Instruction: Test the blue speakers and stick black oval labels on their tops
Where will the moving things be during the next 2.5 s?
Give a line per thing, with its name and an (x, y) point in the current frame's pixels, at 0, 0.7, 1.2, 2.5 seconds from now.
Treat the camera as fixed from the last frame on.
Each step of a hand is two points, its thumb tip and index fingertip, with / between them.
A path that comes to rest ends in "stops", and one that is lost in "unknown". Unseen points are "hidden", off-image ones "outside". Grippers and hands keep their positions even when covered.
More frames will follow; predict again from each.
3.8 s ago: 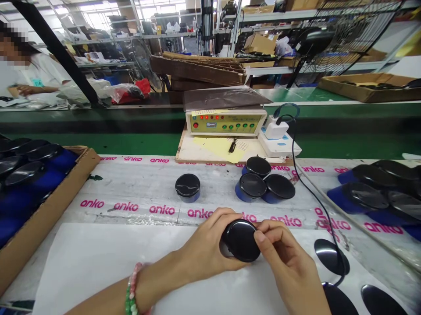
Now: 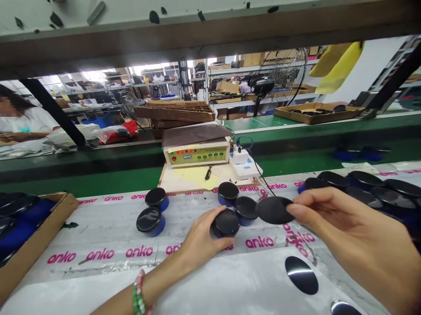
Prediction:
blue speaker with black top: (225, 225) (228, 234) (214, 229) (206, 231)
black oval label: (274, 210) (247, 202) (229, 216) (212, 233)
left hand: (234, 238)/(226, 206) (222, 258)/(230, 225) (225, 254)/(225, 225) (223, 261)/(223, 224)
right hand: (289, 205)/(296, 204) (257, 194)/(251, 202) (240, 208)/(238, 220) (225, 222)/(228, 235)

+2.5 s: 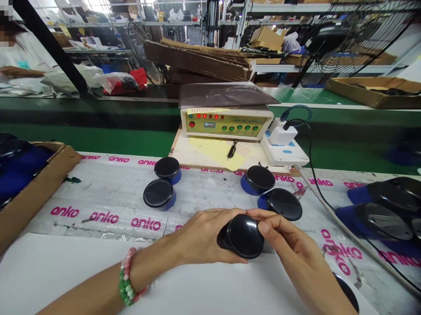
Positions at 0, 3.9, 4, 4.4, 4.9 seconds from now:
blue speaker with black top: (242, 237) (187, 177) stops
blue speaker with black top: (281, 206) (400, 278) (412, 288) (350, 249) (262, 229)
black oval label: (246, 236) (187, 173) stops

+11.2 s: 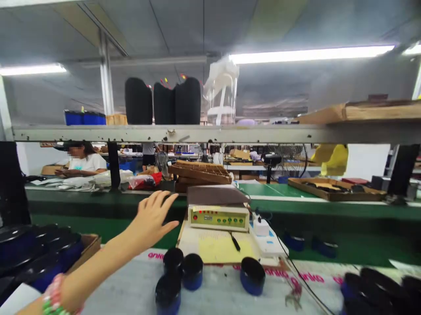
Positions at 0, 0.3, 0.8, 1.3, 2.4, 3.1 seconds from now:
blue speaker with black top: (253, 276) (253, 276) (282, 311) (237, 310) outside outside
left hand: (173, 221)/(176, 199) (250, 295)/(246, 253) outside/(266, 265) outside/(230, 274) outside outside

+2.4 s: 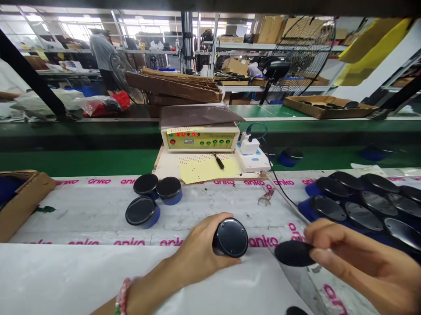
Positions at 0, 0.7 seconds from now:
black oval label: (295, 254) (233, 237)
right hand: (300, 249)/(309, 252) (243, 225)/(248, 240)

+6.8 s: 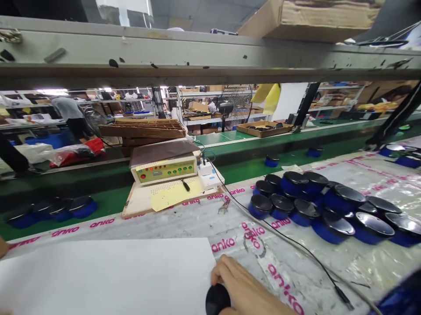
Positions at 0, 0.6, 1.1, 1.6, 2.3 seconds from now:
blue speaker with black top: (260, 207) (260, 207) (260, 207) (255, 252) (257, 258)
black oval label: (218, 300) (219, 301) (285, 217) (268, 241) (261, 249)
white label backing sheet: (112, 278) (132, 273) (149, 269) stops
right hand: outside/(216, 293) (214, 301)/(218, 304) (294, 219)/(300, 222) (284, 233)/(282, 242) (271, 239)/(277, 253)

